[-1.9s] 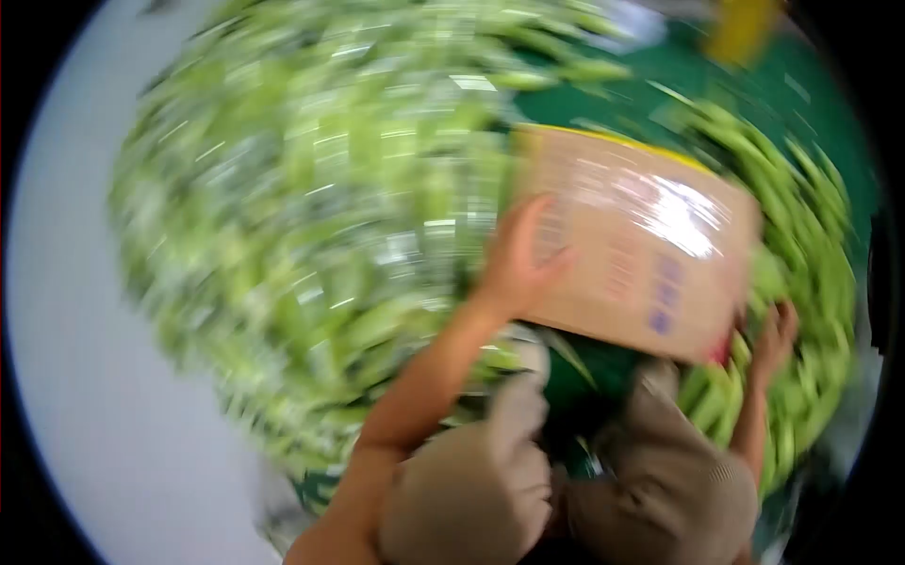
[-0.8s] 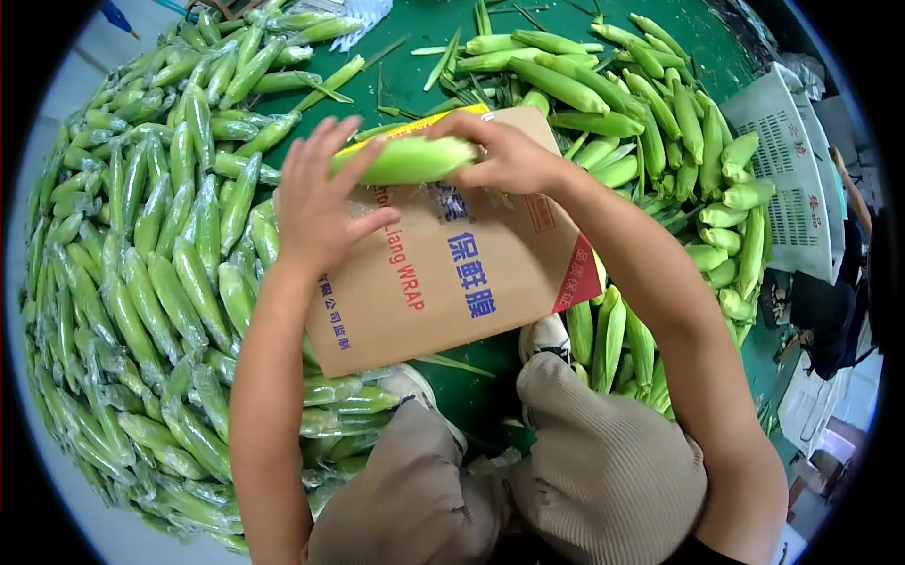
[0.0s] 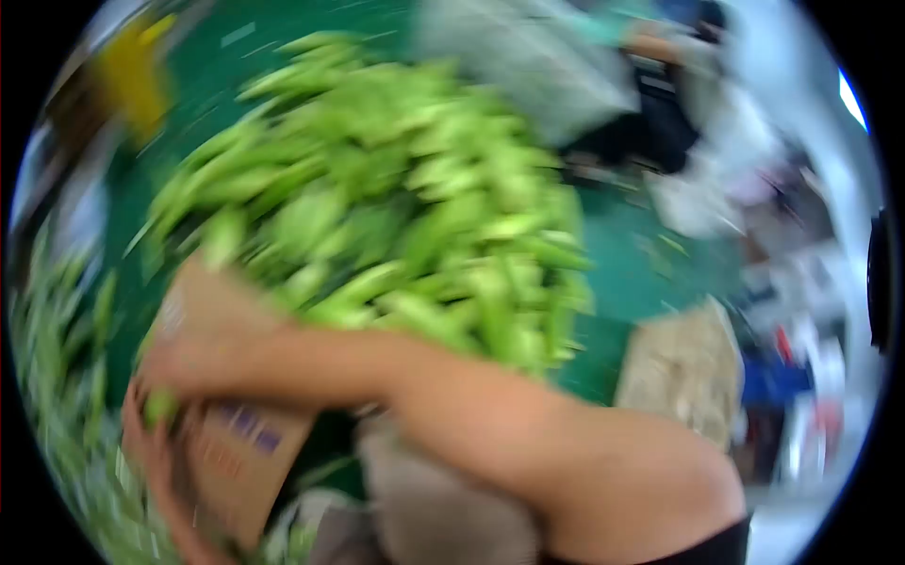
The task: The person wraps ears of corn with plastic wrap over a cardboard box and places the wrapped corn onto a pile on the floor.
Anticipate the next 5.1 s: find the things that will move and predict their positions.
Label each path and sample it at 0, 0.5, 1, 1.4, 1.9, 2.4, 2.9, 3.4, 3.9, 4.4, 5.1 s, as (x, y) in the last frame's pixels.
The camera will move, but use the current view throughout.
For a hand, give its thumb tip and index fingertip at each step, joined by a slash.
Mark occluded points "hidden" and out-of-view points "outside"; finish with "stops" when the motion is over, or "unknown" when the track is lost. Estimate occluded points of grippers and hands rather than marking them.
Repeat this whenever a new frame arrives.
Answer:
ear of corn in green husk: (160, 401) (150, 414) (210, 471) (142, 420) (210, 445) (257, 474) (380, 523) (351, 520) (178, 564) hidden hidden
yellow roll of plastic wrap: (157, 326) (157, 326) (138, 359) (143, 353) stops
left hand: (155, 413)/(118, 381) (163, 467)/(153, 457) (235, 482)/(204, 472) (134, 418)/(107, 410) (217, 465)/(194, 441) (286, 508)/(273, 485) (386, 549)/(375, 521) (349, 544)/(329, 507) (209, 564)/(177, 545) (238, 498)/(197, 487) (237, 503)/(193, 491)
right hand: (184, 392)/(158, 366) (177, 408)/(147, 384) (236, 466)/(201, 436) (172, 406)/(135, 382) (179, 440)/(145, 428) (207, 469)/(169, 450) (261, 492)/(215, 488) (380, 507)/(349, 503) (274, 558)/(204, 502) (366, 237)/(363, 213) (303, 305)/(276, 241)

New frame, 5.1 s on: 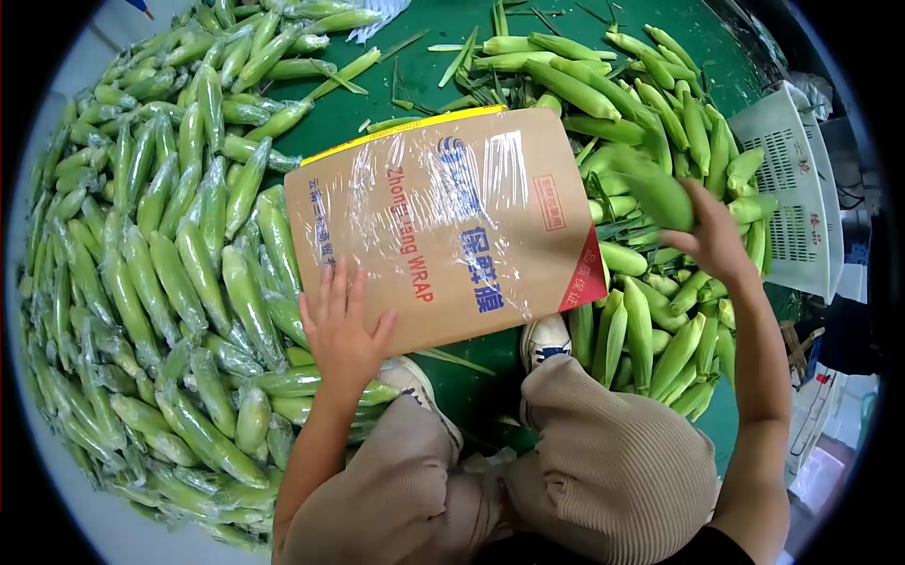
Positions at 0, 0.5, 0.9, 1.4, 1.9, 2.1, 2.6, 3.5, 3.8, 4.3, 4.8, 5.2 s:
ear of corn in green husk: (653, 191) (411, 185) (416, 190) (385, 177) (430, 248) (419, 262) (394, 188) (446, 425) (441, 380) (326, 286) hidden hidden
left hand: (386, 314)/(357, 266) (415, 235)/(425, 180) (409, 220)/(425, 169) (378, 257)/(341, 230) (294, 300)/(304, 296) (412, 287)/(387, 251) (419, 199)/(419, 159) (436, 456)/(469, 413) (404, 377)/(407, 356) (396, 346)/(372, 291) (183, 355)/(172, 350) (385, 295)/(368, 245)
right hand: (658, 241)/(674, 185) (547, 239)/(524, 166) (536, 234)/(531, 230) (441, 204)/(441, 155) (505, 259)/(483, 217) (473, 271)/(455, 207) (435, 216)/(438, 166) (469, 425)/(428, 394) (491, 426)/(458, 375) (421, 285)/(394, 282) (604, 209)/(592, 207) (639, 254)/(643, 245)

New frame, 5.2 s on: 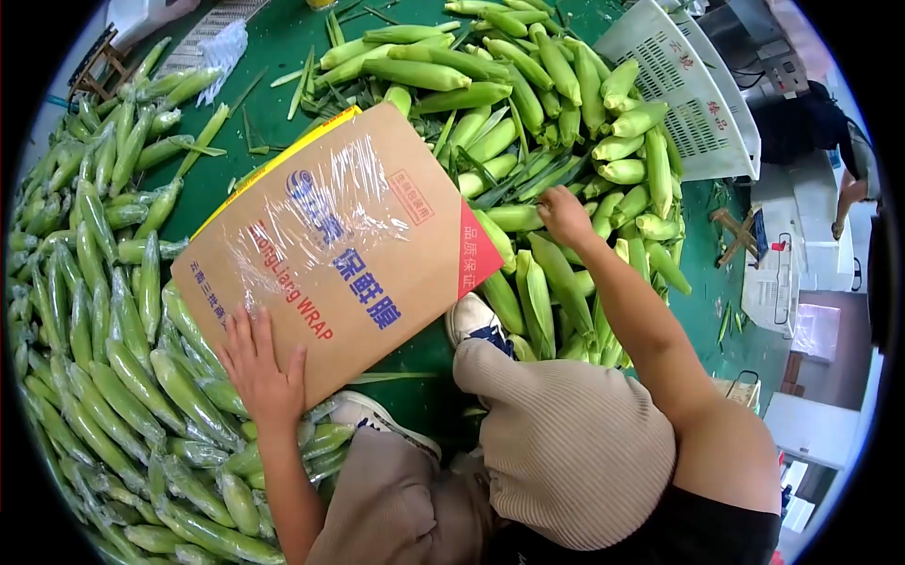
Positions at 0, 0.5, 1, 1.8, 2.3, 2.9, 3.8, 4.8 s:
ear of corn in green husk: (515, 218) (556, 210) (261, 231) (281, 231) (258, 236) (275, 246) (293, 297) (330, 307)
left hand: (296, 349)/(261, 308) (294, 350)/(252, 316) (282, 350)/(249, 325) (299, 252)/(283, 197) (237, 326)/(223, 317) (217, 334)/(207, 327) (289, 302)/(260, 274) (330, 349)/(318, 295)
right hand: (539, 210)/(541, 199) (587, 235)/(578, 190) (310, 229)/(257, 201) (404, 178)/(391, 172) (305, 240)/(272, 201) (323, 250)/(285, 212) (295, 279)/(279, 245) (282, 293)/(239, 280)

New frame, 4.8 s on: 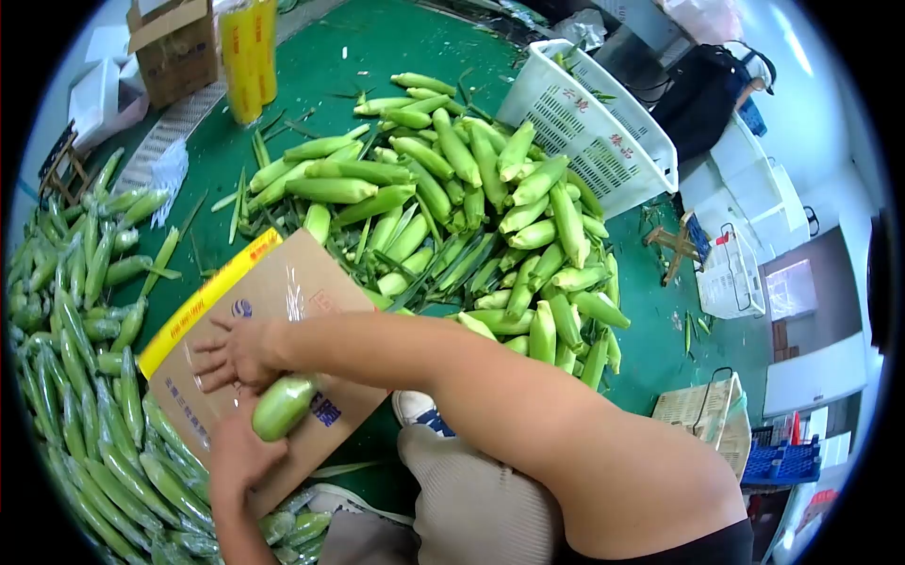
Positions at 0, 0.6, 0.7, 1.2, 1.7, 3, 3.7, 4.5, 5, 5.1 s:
ear of corn in green husk: (280, 410) (371, 499) (365, 488) (346, 547) (388, 562) outside outside hidden hidden hidden
left hand: (285, 443)/(268, 401) (366, 518)/(356, 490) (346, 503)/(339, 479) outside/(306, 548) outside outside/(334, 564) outside outside/(291, 561) (223, 436)/(197, 410) (236, 441)/(210, 410)
right hand: (243, 401)/(206, 391) (390, 511)/(350, 491) (394, 499)/(360, 472) (415, 549)/(351, 509) outside/(348, 553) outside outside/(358, 562) outside (414, 337)/(422, 311) (443, 332)/(447, 296)

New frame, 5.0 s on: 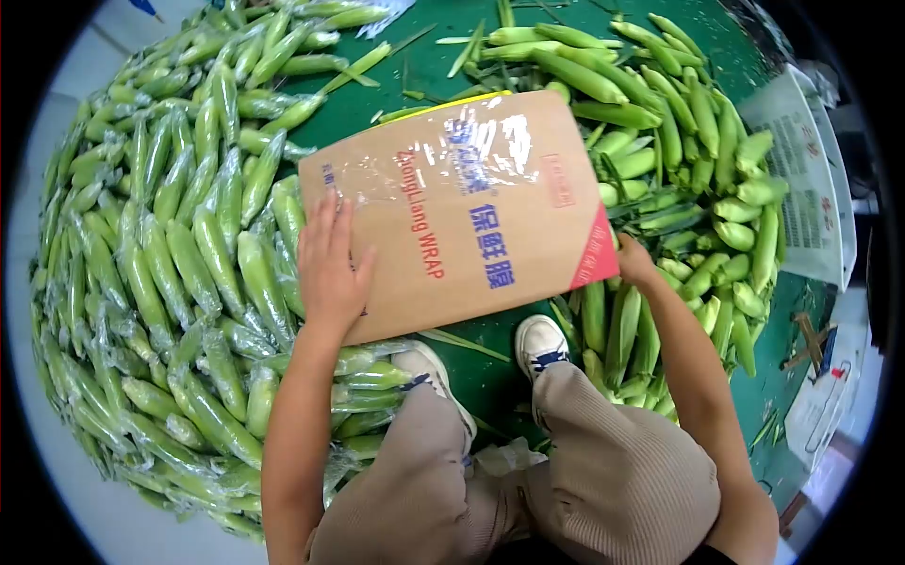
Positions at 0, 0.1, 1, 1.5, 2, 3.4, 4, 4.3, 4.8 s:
ear of corn in green husk: hidden (630, 244) (437, 142) (428, 145) (402, 136) (461, 237) (458, 400) (336, 274) hidden
left hand: (364, 245)/(351, 205) (370, 257)/(361, 214) (416, 174)/(417, 122) (420, 180)/(424, 122) (332, 199)/(330, 185) (446, 273)/(442, 227) (435, 429)/(457, 373) (376, 327)/(359, 258) (238, 327)/(225, 309)
right hand: (596, 255)/(611, 237) (629, 266)/(647, 236) (548, 207)/(524, 160) (465, 160)/(470, 120) (449, 159)/(431, 113) (420, 213)/(382, 184) (507, 420)/(473, 375) (400, 373)/(388, 304) (583, 201)/(579, 192)

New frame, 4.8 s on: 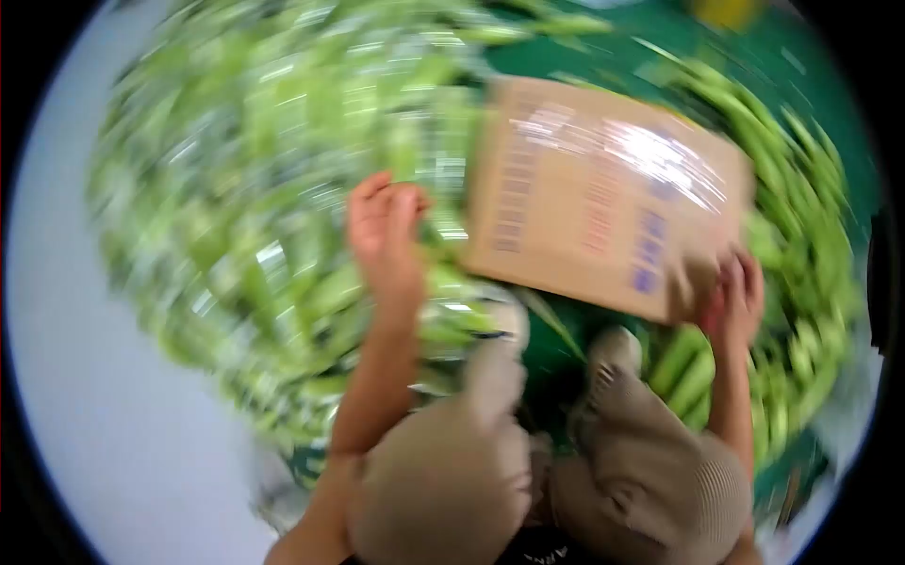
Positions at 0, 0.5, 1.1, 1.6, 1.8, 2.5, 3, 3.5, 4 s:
ear of corn in green husk: hidden (711, 398) (688, 146) (658, 129) (652, 134) (620, 117) (604, 212) (639, 169) (633, 246)
yellow roll of plastic wrap: (643, 99) (643, 99) (643, 99) (643, 99) (643, 99) (643, 99) (611, 77) (607, 89) (607, 89)
left hand: (399, 197)/(387, 173) (559, 222)/(571, 172) (547, 176)/(538, 132) (621, 143)/(646, 99) (612, 151)/(634, 106) (532, 135)/(527, 110) (601, 212)/(601, 159) (614, 190)/(643, 143) (597, 267)/(617, 231)
right hand: (732, 261)/(730, 252) (707, 357)/(735, 355) (706, 180)/(702, 119) (726, 223)/(728, 177) (716, 210)/(713, 198) (652, 154)/(665, 117) (629, 229)/(638, 179) (648, 172)/(647, 161) (600, 189)/(580, 145)

